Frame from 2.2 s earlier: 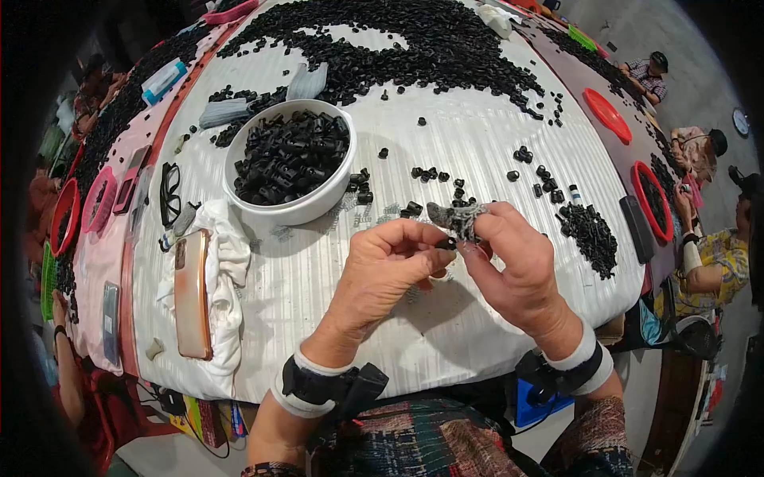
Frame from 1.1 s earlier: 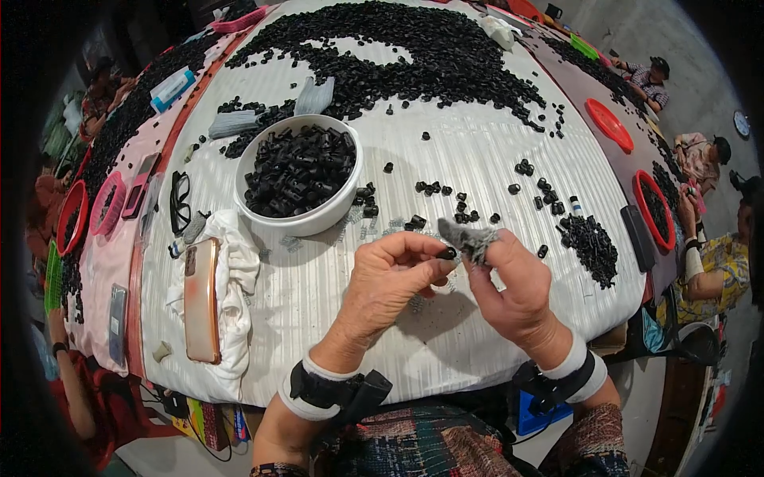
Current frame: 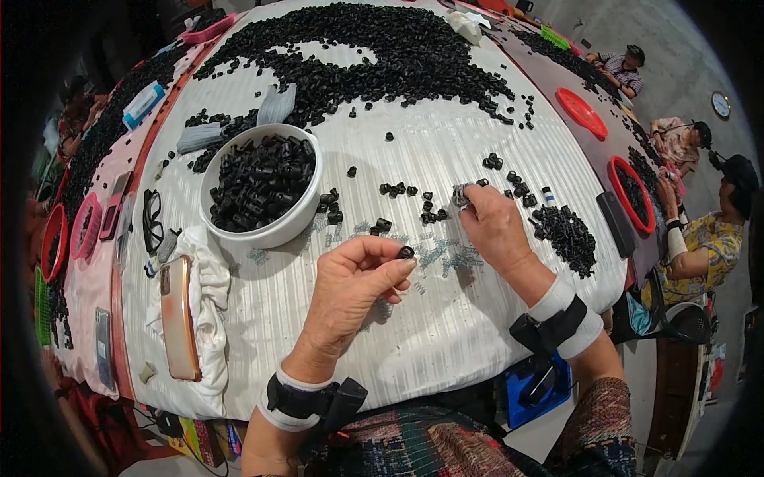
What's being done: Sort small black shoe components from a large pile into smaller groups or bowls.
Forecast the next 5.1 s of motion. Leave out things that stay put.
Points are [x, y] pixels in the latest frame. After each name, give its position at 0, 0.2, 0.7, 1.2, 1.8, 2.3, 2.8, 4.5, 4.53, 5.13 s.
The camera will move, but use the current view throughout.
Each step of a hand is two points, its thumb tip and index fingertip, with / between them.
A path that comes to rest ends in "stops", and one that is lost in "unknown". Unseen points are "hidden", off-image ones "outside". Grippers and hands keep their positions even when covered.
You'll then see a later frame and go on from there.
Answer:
small black plastic cap: [406, 252] [405, 253] [407, 252] [410, 253] [408, 255] [405, 254] [402, 251] [417, 273] [419, 274] [421, 264]
small black plastic ring: hidden hidden hidden [430, 239] [414, 249] [409, 248] [404, 247] hidden hidden hidden
left hand: [407, 263]/[403, 252] [409, 262]/[403, 254] [411, 262]/[405, 252] [412, 264]/[409, 255] [412, 265]/[409, 259] [408, 260]/[408, 258] [394, 259]/[400, 256] [402, 260]/[412, 269] [403, 261]/[413, 269] [418, 271]/[424, 272]
right hand: [468, 212]/[468, 203] [470, 211]/[469, 201] [470, 210]/[469, 201] [441, 239]/[447, 216] [430, 251]/[432, 234] [428, 253]/[425, 239] [416, 271]/[416, 240] [414, 276]/[432, 269] [416, 276]/[433, 270] [432, 269]/[429, 248]

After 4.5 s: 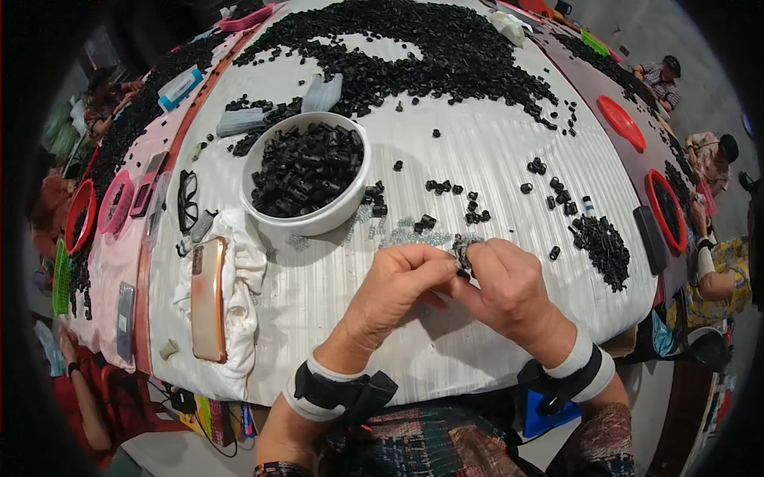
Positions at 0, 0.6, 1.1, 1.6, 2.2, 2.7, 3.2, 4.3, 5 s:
small black plastic cap: hidden hidden [424, 222] [428, 223] hidden hidden hidden [442, 244] [453, 257]
left hand: [448, 259]/[456, 268] [461, 270]/[466, 272] [427, 229]/[440, 239] [418, 227]/[427, 236] [401, 223]/[408, 233] [458, 269]/[460, 262] [440, 247]/[446, 238] [439, 252]/[436, 241] [454, 266]/[451, 256]
right hand: [458, 275]/[476, 270] [476, 269]/[475, 248] [381, 148]/[381, 133] [472, 163]/[470, 151] [555, 249]/[557, 230] [508, 282]/[511, 254] [508, 255]/[505, 226] [504, 278]/[492, 264] [487, 254]/[482, 224]

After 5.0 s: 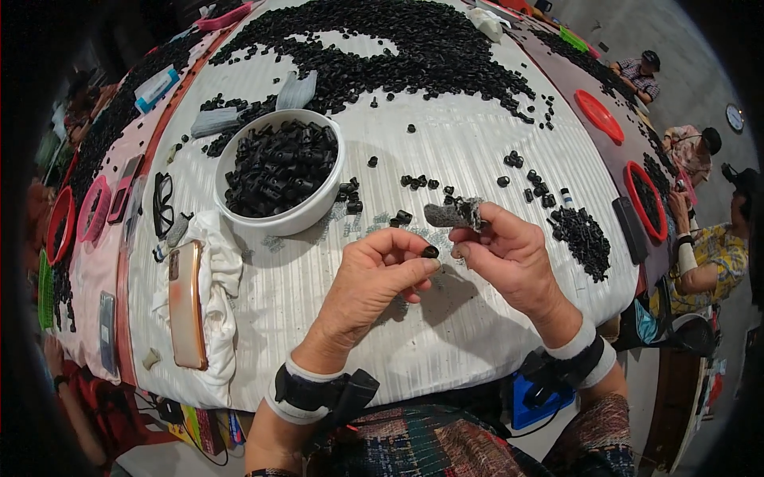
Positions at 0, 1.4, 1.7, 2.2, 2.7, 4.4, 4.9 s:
small black plastic cap: [430, 252] [432, 253] [436, 252] [402, 219] [402, 219] [416, 232] [417, 232]
left hand: [431, 261]/[428, 251] [435, 264]/[432, 255] [434, 261]/[432, 253] [406, 233]/[402, 223] [402, 231]/[397, 222] [418, 240]/[418, 234] [418, 244]/[418, 244]
right hand: [465, 247]/[458, 218] [459, 259]/[454, 242] [461, 257]/[458, 239] [468, 199]/[467, 186] [437, 183]/[435, 171] [439, 235]/[438, 221] [431, 245]/[426, 232]

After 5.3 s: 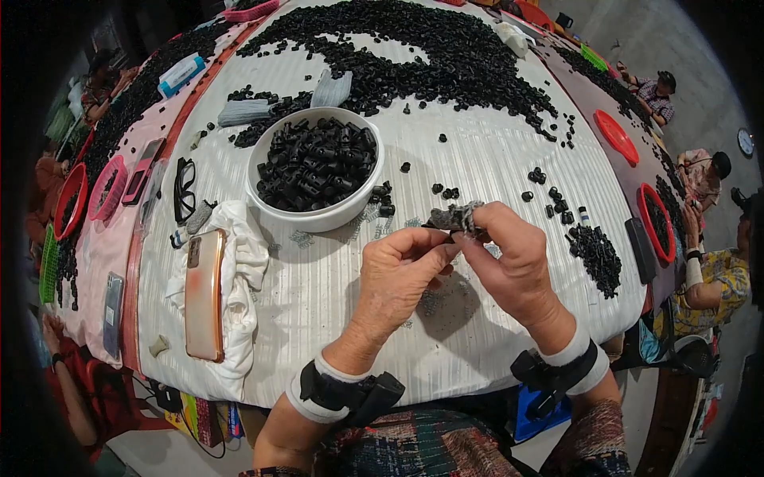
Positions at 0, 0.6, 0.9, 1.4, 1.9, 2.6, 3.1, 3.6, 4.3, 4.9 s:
small black plastic cap: [450, 240] [451, 240] [448, 242] hidden hidden [460, 252] [464, 256] hidden hidden hidden
left hand: [451, 247]/[450, 243] [452, 249]/[452, 243] [443, 248]/[445, 245] [443, 255]/[446, 251] [449, 258]/[451, 261] [451, 258]/[455, 262] [458, 263]/[459, 267] [434, 229]/[446, 238] [372, 201]/[386, 211] [421, 228]/[419, 229]
right hand: [464, 240]/[467, 226] [469, 243]/[472, 231] [465, 254]/[469, 230] [444, 274]/[461, 246] [456, 271]/[471, 260] [462, 273]/[483, 243] [471, 276]/[482, 254] [461, 196]/[454, 177] [466, 210]/[457, 197] [467, 239]/[456, 209]

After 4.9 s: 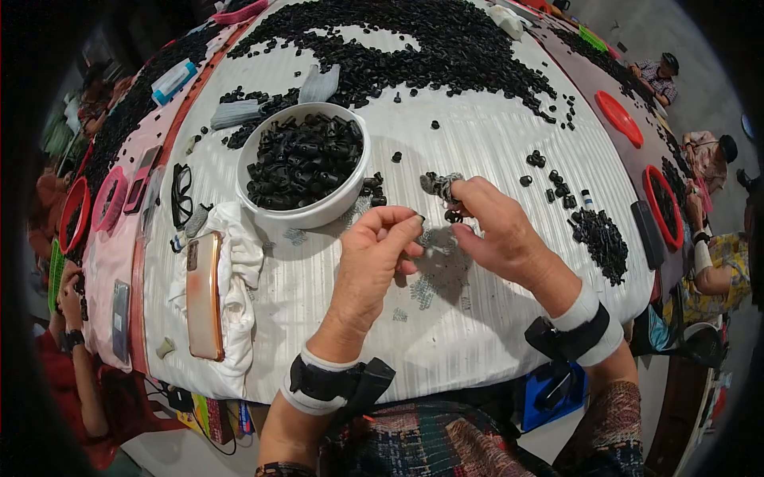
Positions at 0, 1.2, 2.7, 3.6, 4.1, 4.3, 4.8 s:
small black plastic cap: [420, 219] [422, 209] [444, 234] [448, 230] [433, 218] stops
left hand: [414, 218]/[413, 219] [414, 212]/[413, 205] [444, 242]/[444, 233] [445, 239]/[445, 231] [433, 228]/[430, 221] stops
right hand: [464, 227]/[450, 197] [493, 300]/[479, 293] [457, 236]/[465, 218] [470, 232]/[473, 221] [462, 174]/[458, 161] [441, 180]/[430, 163] [456, 188]/[448, 176]

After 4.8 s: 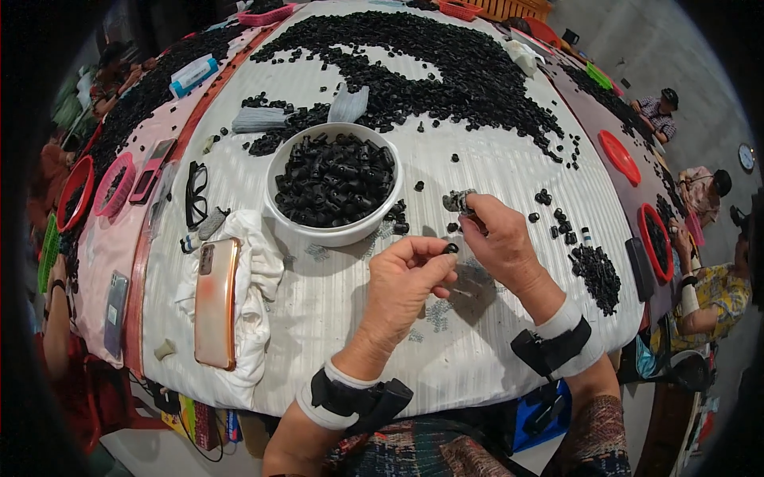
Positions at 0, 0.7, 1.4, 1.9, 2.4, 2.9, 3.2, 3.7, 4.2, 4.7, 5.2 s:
small black plastic cap: [451, 248] [436, 242] [454, 251] [456, 254] [450, 265] [454, 266] [457, 267] [461, 268] [463, 273] hidden hidden
left hand: [451, 256]/[447, 249] [437, 248]/[433, 242] [451, 260]/[450, 250] [453, 261]/[454, 254] [446, 266]/[450, 261] [444, 263]/[448, 262] [447, 265]/[450, 265] [450, 257]/[456, 262] [455, 269]/[457, 267] stops
right hand: [471, 221]/[466, 209] [458, 229]/[448, 218] [468, 247]/[475, 234] [470, 252]/[477, 242] [468, 271]/[471, 256] [445, 286]/[461, 256] [452, 283]/[463, 260] [460, 276]/[474, 260] [461, 280]/[474, 264] [461, 285]/[471, 273] [462, 285]/[477, 282]

